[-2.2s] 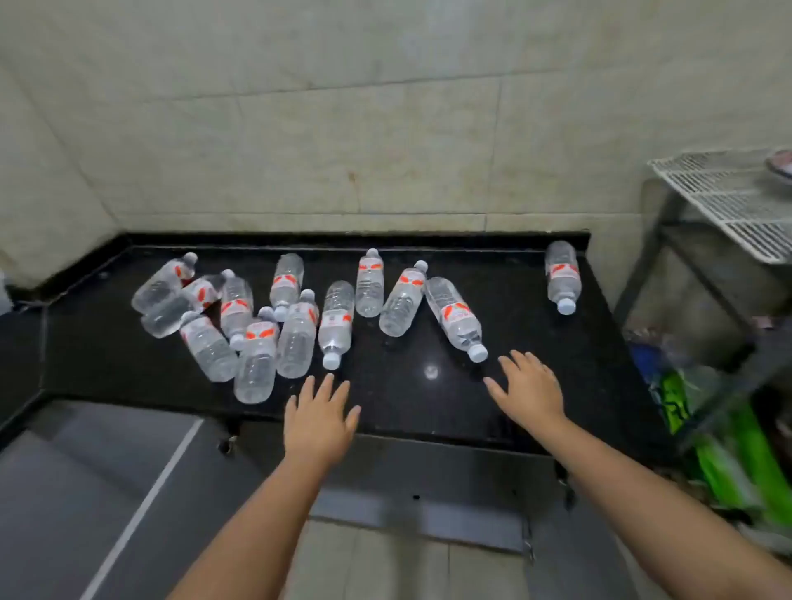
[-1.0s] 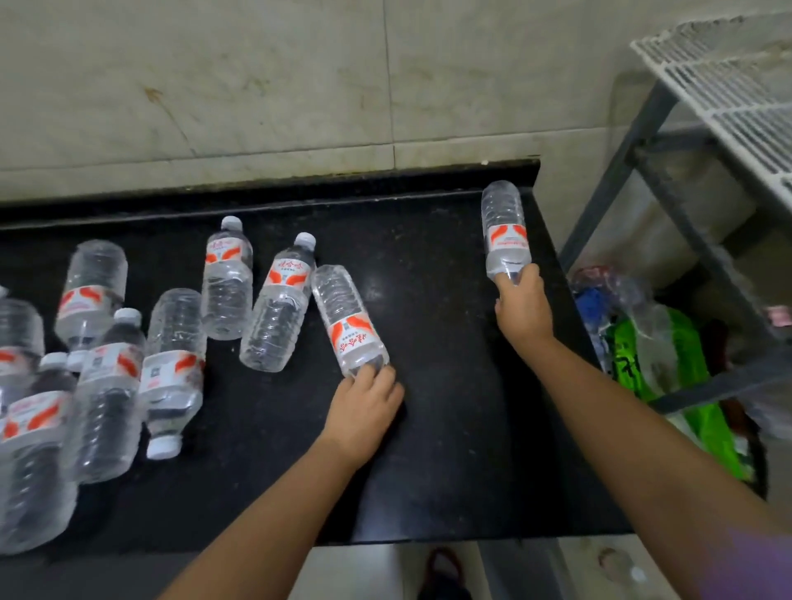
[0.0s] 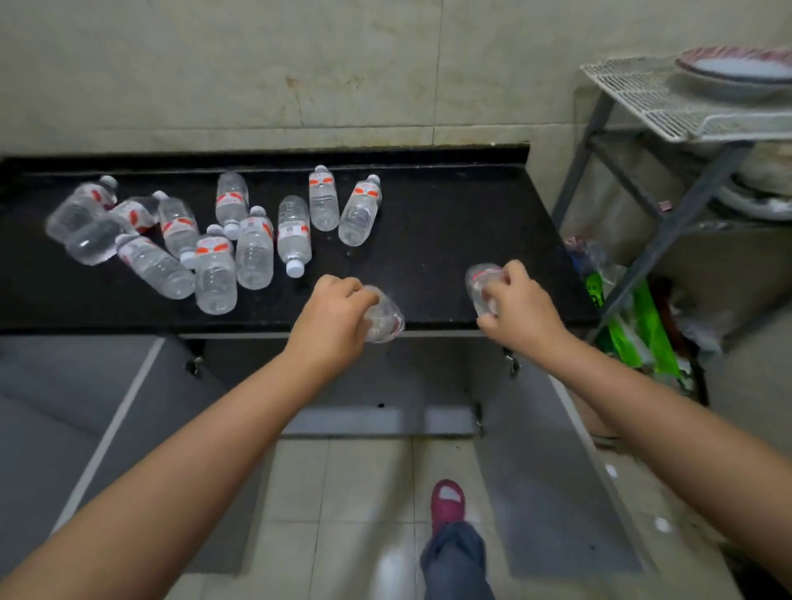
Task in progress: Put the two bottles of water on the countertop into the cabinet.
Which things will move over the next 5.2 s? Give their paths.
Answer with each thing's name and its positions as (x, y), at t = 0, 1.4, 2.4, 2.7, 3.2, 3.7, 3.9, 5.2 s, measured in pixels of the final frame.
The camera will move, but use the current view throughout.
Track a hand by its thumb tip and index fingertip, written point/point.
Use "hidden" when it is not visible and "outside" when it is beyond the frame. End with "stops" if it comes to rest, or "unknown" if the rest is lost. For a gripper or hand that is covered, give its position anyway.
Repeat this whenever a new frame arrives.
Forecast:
clear water bottle with red and white label: (485, 288) (331, 426) (336, 420) (336, 421) (301, 389) (289, 385) (289, 385) hidden
clear water bottle with red and white label: (380, 315) (308, 432) (308, 407) (306, 409) (284, 385) (277, 385) (276, 385) hidden
left hand: (356, 319)/(364, 302) (294, 425)/(301, 422) (297, 395)/(304, 385) (302, 395)/(292, 385) (278, 374)/(272, 368) (265, 367)/(262, 363) (263, 365)/(260, 360) (236, 295)/(235, 277)
right hand: (486, 312)/(489, 298) (337, 420)/(336, 415) (335, 410)/(333, 393) (335, 407)/(333, 398) (296, 377)/(300, 368) (279, 371)/(280, 361) (278, 369)/(279, 356) (304, 314)/(309, 294)

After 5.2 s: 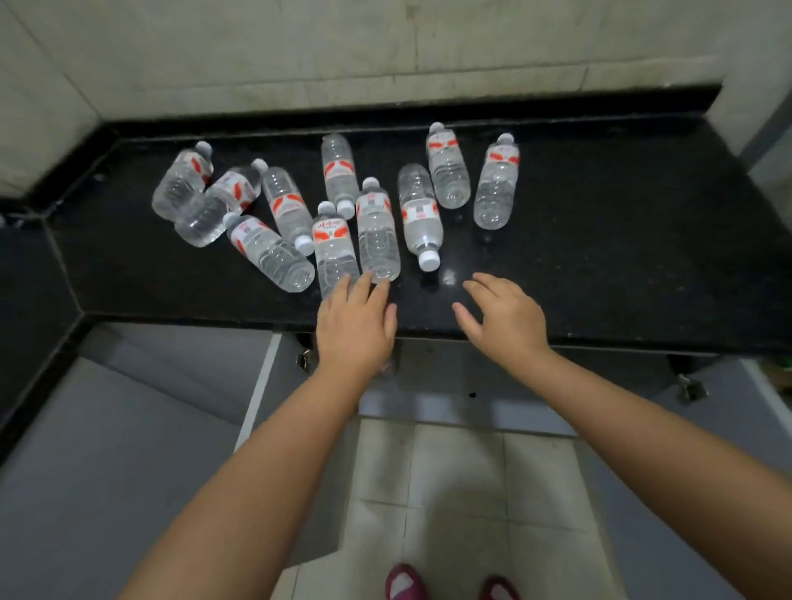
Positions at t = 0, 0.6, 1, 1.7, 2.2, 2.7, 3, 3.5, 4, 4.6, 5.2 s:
clear water bottle with red and white label: (497, 183) (497, 183) (495, 176) (577, 263) (594, 283) (588, 286) (613, 288) (603, 385) (492, 488) (445, 403) (434, 381)
clear water bottle with red and white label: (420, 214) (420, 214) (421, 224) (469, 279) (477, 272) (461, 256) (478, 222) (461, 353) (402, 481) (407, 402) (409, 375)
left hand: (388, 302)/(380, 276) (427, 198)/(415, 176) (440, 207)/(413, 181) (492, 267)/(464, 231) (502, 336)/(457, 307) (441, 304)/(419, 284) (448, 235)/(432, 219) (461, 304)/(457, 275) (401, 473)/(408, 447) (406, 396)/(407, 385) (413, 363)/(412, 354)
right hand: (462, 326)/(472, 300) (504, 183)/(524, 172) (477, 192)/(499, 168) (569, 295)/(579, 250) (564, 217)/(581, 212) (533, 233)/(542, 229) (567, 223)/(574, 215) (598, 354)/(576, 343) (481, 443)/(480, 433) (446, 393)/(449, 391) (429, 364)/(431, 358)

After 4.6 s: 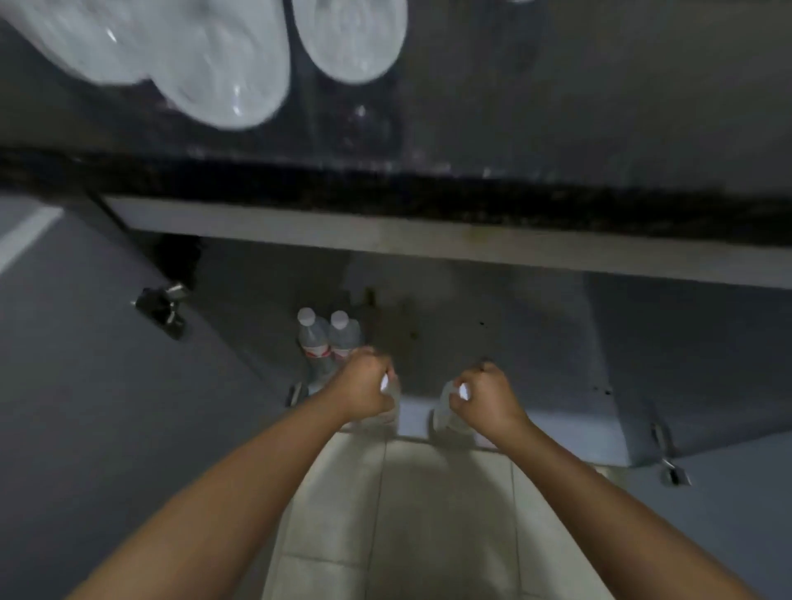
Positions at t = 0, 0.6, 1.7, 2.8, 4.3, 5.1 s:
clear water bottle with red and white label: (452, 411) (425, 376) (406, 361) (412, 346) stops
clear water bottle with red and white label: (384, 406) (387, 364) (378, 356) (378, 343) stops
clear water bottle with red and white label: outside outside outside outside outside (685, 127)
clear water bottle with red and white label: (350, 31) (350, 31) (350, 31) (350, 31) (357, 29) (428, 77)
left hand: (384, 396)/(386, 378) (395, 346)/(393, 333) (381, 334)/(385, 311) unknown
right hand: (455, 393)/(457, 391) (419, 349)/(422, 341) (397, 329)/(401, 316) unknown

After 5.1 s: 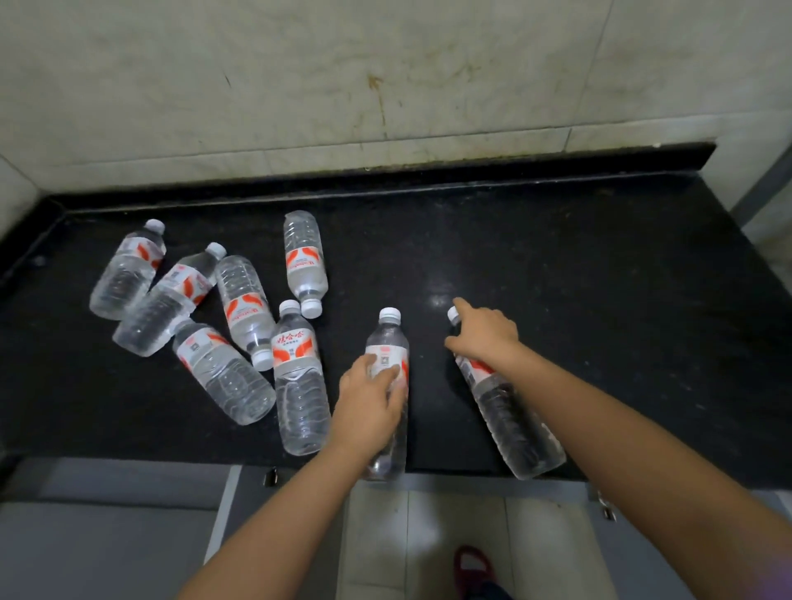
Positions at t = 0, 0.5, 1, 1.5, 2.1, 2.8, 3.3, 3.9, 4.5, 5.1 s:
clear water bottle with red and white label: (505, 402) (539, 407) (539, 392) outside outside (468, 468) (456, 444) (456, 443) stops
clear water bottle with red and white label: (386, 390) (425, 401) (424, 399) (427, 590) outside (438, 467) (434, 444) stops
left hand: (398, 381)/(391, 359) (457, 357)/(430, 322) (436, 317)/(421, 314) (434, 547)/(432, 499) outside/(395, 596) (443, 456)/(442, 439) (443, 427)/(439, 413) (443, 426)/(438, 413) (431, 448)/(437, 428) (368, 541)/(360, 504)
right hand: (446, 339)/(457, 302) (494, 325)/(508, 311) (489, 321)/(508, 306) (562, 589)/(532, 555) outside (468, 456)/(467, 443) (455, 425)/(454, 416) (453, 423)/(453, 413) (454, 443)/(454, 417) (394, 535)/(397, 494)

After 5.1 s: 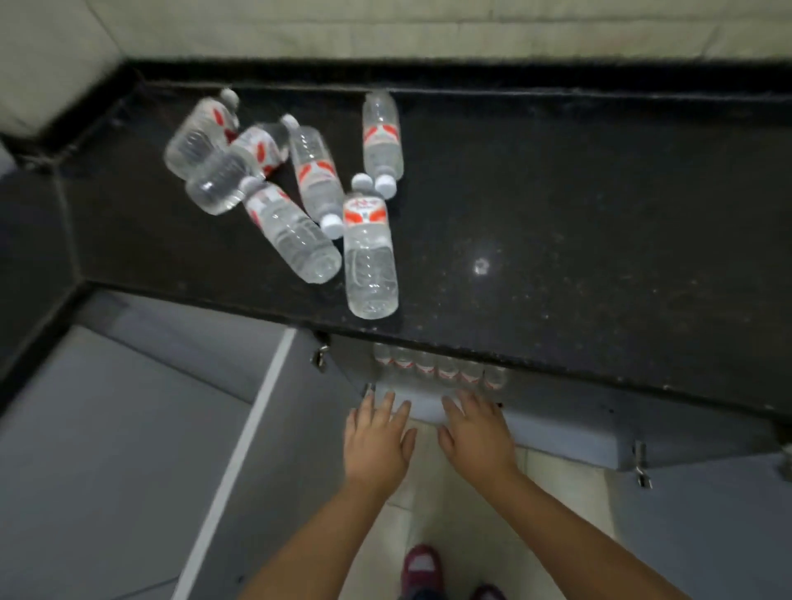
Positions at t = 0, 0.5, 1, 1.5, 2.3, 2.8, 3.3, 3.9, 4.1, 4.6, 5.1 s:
clear water bottle with red and white label: (369, 250) (369, 250) (382, 259) (405, 283) (395, 292) (513, 497) (619, 518) (563, 448) (563, 443) (566, 448) (563, 432)
clear water bottle with red and white label: (291, 231) (291, 231) (306, 240) (326, 291) (304, 289) (375, 469) (506, 521) (515, 438) (515, 431) (520, 430) (523, 413)
left hand: (411, 424)/(405, 392) (276, 290)/(271, 254) (291, 198)/(284, 178) (317, 251)/(318, 225) (315, 192)/(322, 186) (395, 426)/(395, 395) (514, 494)/(505, 473) (520, 420)/(514, 418) (523, 409)/(517, 405) (530, 414)/(523, 398) (529, 393)/(527, 382)
right hand: (438, 423)/(444, 390) (354, 254)/(367, 225) (338, 214)/(360, 183) (357, 248)/(378, 219) (349, 207)/(363, 198) (529, 458)/(495, 432) (645, 511)/(619, 489) (568, 436)/(564, 426) (574, 426)/(573, 416) (573, 428)/(576, 417) (566, 408)/(567, 393)

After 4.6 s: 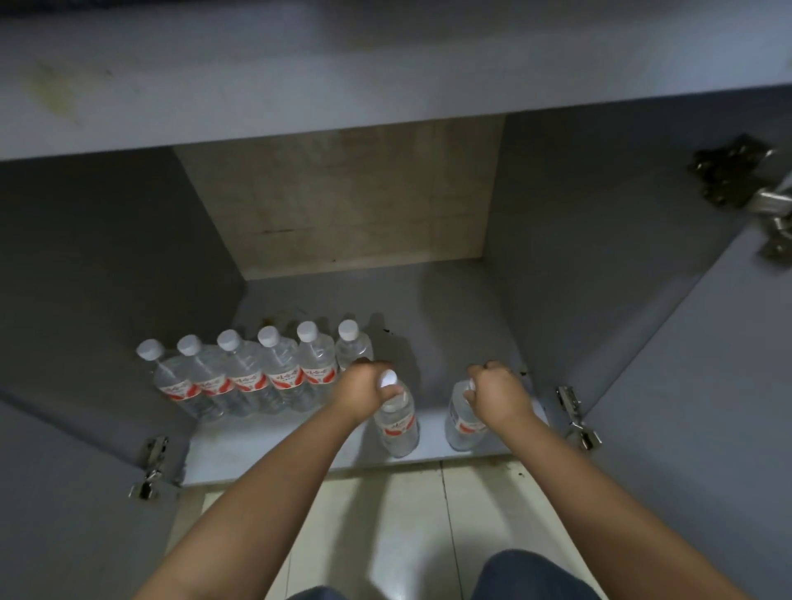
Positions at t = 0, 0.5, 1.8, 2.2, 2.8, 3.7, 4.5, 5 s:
clear water bottle with red and white label: (467, 417) (456, 394) (427, 359) (426, 329) stops
clear water bottle with red and white label: (396, 417) (395, 390) (396, 360) (377, 313) (377, 313) hidden hidden hidden
left hand: (401, 383)/(390, 367) (394, 353)/(391, 342) (392, 332)/(395, 299) (365, 345)/(370, 322) unknown
right hand: (470, 385)/(471, 371) (452, 360)/(451, 342) (418, 334)/(420, 304) (418, 334)/(425, 313) unknown

